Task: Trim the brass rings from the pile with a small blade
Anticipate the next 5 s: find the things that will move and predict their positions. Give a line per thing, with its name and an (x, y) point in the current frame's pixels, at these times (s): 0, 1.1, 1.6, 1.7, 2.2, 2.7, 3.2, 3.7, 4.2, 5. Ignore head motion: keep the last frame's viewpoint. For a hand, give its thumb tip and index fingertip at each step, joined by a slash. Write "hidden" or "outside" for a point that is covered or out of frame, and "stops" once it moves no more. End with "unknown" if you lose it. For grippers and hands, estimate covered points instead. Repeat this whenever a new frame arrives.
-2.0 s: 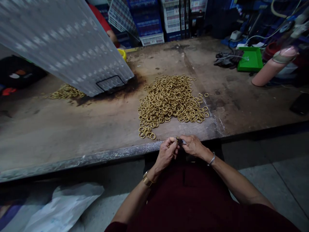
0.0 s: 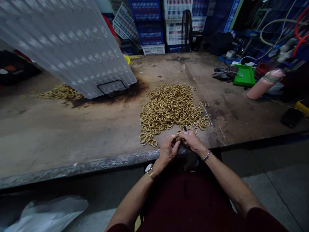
small blade with pale handle: (186, 131) (186, 131) (185, 131) (182, 133) (182, 133) (183, 133) (178, 141) (178, 140) (181, 135) (180, 137)
brass ring: (178, 137) (179, 136) (175, 139) (174, 138) (174, 138) (174, 136) (172, 138) (172, 139) (175, 135) (172, 139)
left hand: (179, 141)/(178, 136) (177, 140)/(179, 138) (174, 138)/(175, 139) (174, 138)/(176, 139) (175, 138)/(176, 140) (173, 138)/(172, 139) (172, 138)/(172, 139) (173, 139)/(172, 142) (173, 143)/(174, 144) (169, 140)/(167, 142)
right hand: (180, 135)/(183, 137) (179, 135)/(182, 136) (177, 133)/(180, 134) (176, 134)/(178, 136) (176, 134)/(177, 137) (178, 134)/(178, 138) (180, 141)/(176, 140) (179, 141)/(176, 141) (181, 137)/(179, 138) (174, 138)/(175, 140)

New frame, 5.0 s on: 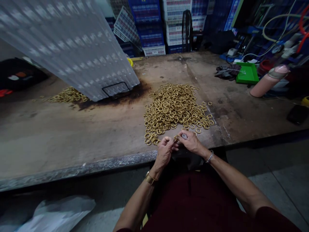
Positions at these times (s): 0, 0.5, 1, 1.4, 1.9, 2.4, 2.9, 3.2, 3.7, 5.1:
small blade with pale handle: (184, 136) (184, 137) (182, 136) (184, 134) (185, 133) (181, 142) (188, 133) (183, 132) (187, 129) (183, 129)
brass ring: (176, 139) (175, 140) (174, 140) (174, 139) (175, 138) (174, 139) (174, 139) (168, 143) (167, 147) hidden
left hand: (174, 139)/(172, 141) (173, 140)/(170, 139) (175, 140)/(171, 138) (175, 140)/(172, 137) (176, 140)/(172, 137) (175, 140)/(172, 137) (172, 139)/(169, 135) (166, 137)/(168, 140) (169, 138)/(169, 140) (178, 133)/(179, 134)
right hand: (178, 137)/(179, 139) (177, 139)/(178, 141) (175, 138)/(175, 140) (177, 137)/(175, 139) (178, 136)/(177, 139) (181, 144)/(179, 144) (188, 134)/(186, 131) (182, 134)/(182, 128) (185, 130)/(184, 128) (177, 131)/(177, 133)

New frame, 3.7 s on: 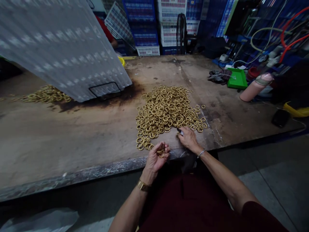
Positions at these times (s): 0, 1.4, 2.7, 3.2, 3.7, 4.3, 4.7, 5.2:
small blade with pale handle: (181, 132) (177, 133) (178, 139) (175, 137) stops
brass ring: hidden (170, 136) (171, 139) (170, 138) (170, 139) (169, 140) stops
left hand: (162, 143)/(163, 144) (172, 138)/(173, 138) (171, 138)/(170, 141) (170, 139)/(170, 143) (167, 136)/(168, 142) (170, 140)/(168, 143) stops
right hand: (179, 134)/(178, 131) (171, 135)/(171, 137) (176, 139)/(174, 141) (180, 140)/(176, 139) (170, 138)/(172, 143) stops

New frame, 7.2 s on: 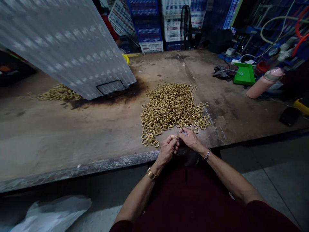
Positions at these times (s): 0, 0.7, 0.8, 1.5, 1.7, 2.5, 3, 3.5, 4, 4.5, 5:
small blade with pale handle: (184, 131) (179, 137) (184, 132) (186, 127) (188, 129) (185, 133) (187, 135) (188, 140) (205, 135) (190, 139) (186, 138)
brass ring: (177, 137) (176, 139) (177, 141) (170, 143) hidden hidden hidden hidden hidden hidden hidden
brass ring: hidden hidden hidden (182, 130) (180, 133) (176, 136) (177, 139) (179, 143) (178, 148) hidden hidden
brass ring: hidden hidden hidden (204, 137) (204, 137) (204, 137) (204, 137) (204, 137) (194, 140) (185, 142) (179, 143)
left hand: (178, 138)/(178, 140) (176, 138)/(176, 142) (176, 140)/(177, 143) (170, 138)/(170, 141) (173, 137)/(171, 137) (176, 137)/(175, 138) (177, 139)/(178, 142) (179, 142)/(179, 143) (180, 149)/(180, 143) (182, 142)/(181, 143) (181, 144)/(180, 142)
right hand: (178, 133)/(180, 136) (184, 138)/(181, 137) (187, 135)/(184, 134) (183, 127)/(182, 128) (180, 131)/(181, 132) (176, 136)/(176, 137) (179, 136)/(180, 140) (181, 143)/(182, 145) (204, 136)/(205, 134) (188, 141)/(185, 139) (180, 139)/(181, 142)

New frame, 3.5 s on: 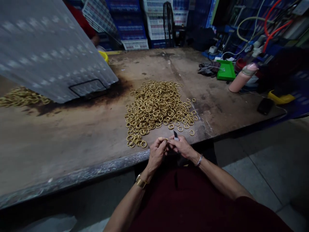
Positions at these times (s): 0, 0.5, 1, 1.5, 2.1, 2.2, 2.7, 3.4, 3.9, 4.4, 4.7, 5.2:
small blade with pale handle: (176, 136) (193, 130) (178, 136) (174, 135) (175, 134) (177, 133) (171, 142) (172, 126) (172, 126) (172, 132) (174, 133) (172, 135)
brass ring: (192, 133) (182, 136) (173, 139) (166, 140) (167, 141) (168, 141) (166, 142) (161, 148) hidden hidden hidden hidden
left hand: (167, 140)/(167, 141) (167, 146)/(169, 141) (169, 138)/(169, 140) (168, 141)/(168, 140) (168, 141)/(167, 143) (168, 140)/(167, 143) (167, 140)/(166, 143) (161, 144)/(161, 146) (162, 141)/(160, 144) (168, 144)/(170, 138) (167, 144)/(167, 143) (167, 143)/(167, 145)
right hand: (169, 140)/(170, 142) (192, 132)/(193, 129) (177, 138)/(174, 136) (168, 136)/(169, 140) (168, 137)/(169, 139) (170, 136)/(170, 139) (173, 144)/(170, 144) (171, 128)/(172, 124) (173, 128)/(171, 125) (169, 142)/(170, 138) (167, 139)/(169, 139) (166, 139)/(169, 141)

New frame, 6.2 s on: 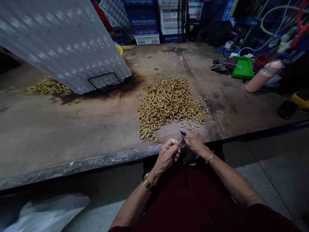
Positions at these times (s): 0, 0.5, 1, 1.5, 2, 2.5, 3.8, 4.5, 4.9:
small blade with pale handle: (184, 135) (183, 124) (184, 130) (183, 133) (185, 132) (179, 140) (188, 131) (183, 134) (184, 131)
brass ring: hidden hidden (180, 133) (175, 137) (176, 137) (174, 139) hidden hidden hidden
brass ring: hidden hidden hidden hidden hidden hidden (184, 130) (176, 137) (177, 137)
left hand: (178, 143)/(178, 146) (187, 159)/(186, 159) (176, 140)/(175, 139) (176, 139)/(177, 139) (174, 138)/(176, 141) (174, 138)/(175, 143) (175, 137)/(174, 138) (176, 140)/(178, 139) (177, 137)/(178, 142)
right hand: (185, 136)/(182, 134) (182, 126)/(182, 123) (181, 131)/(179, 130) (177, 135)/(179, 138) (179, 135)/(179, 137) (181, 142)/(176, 142) (185, 132)/(184, 132) (176, 137)/(178, 137) (176, 135)/(178, 139)

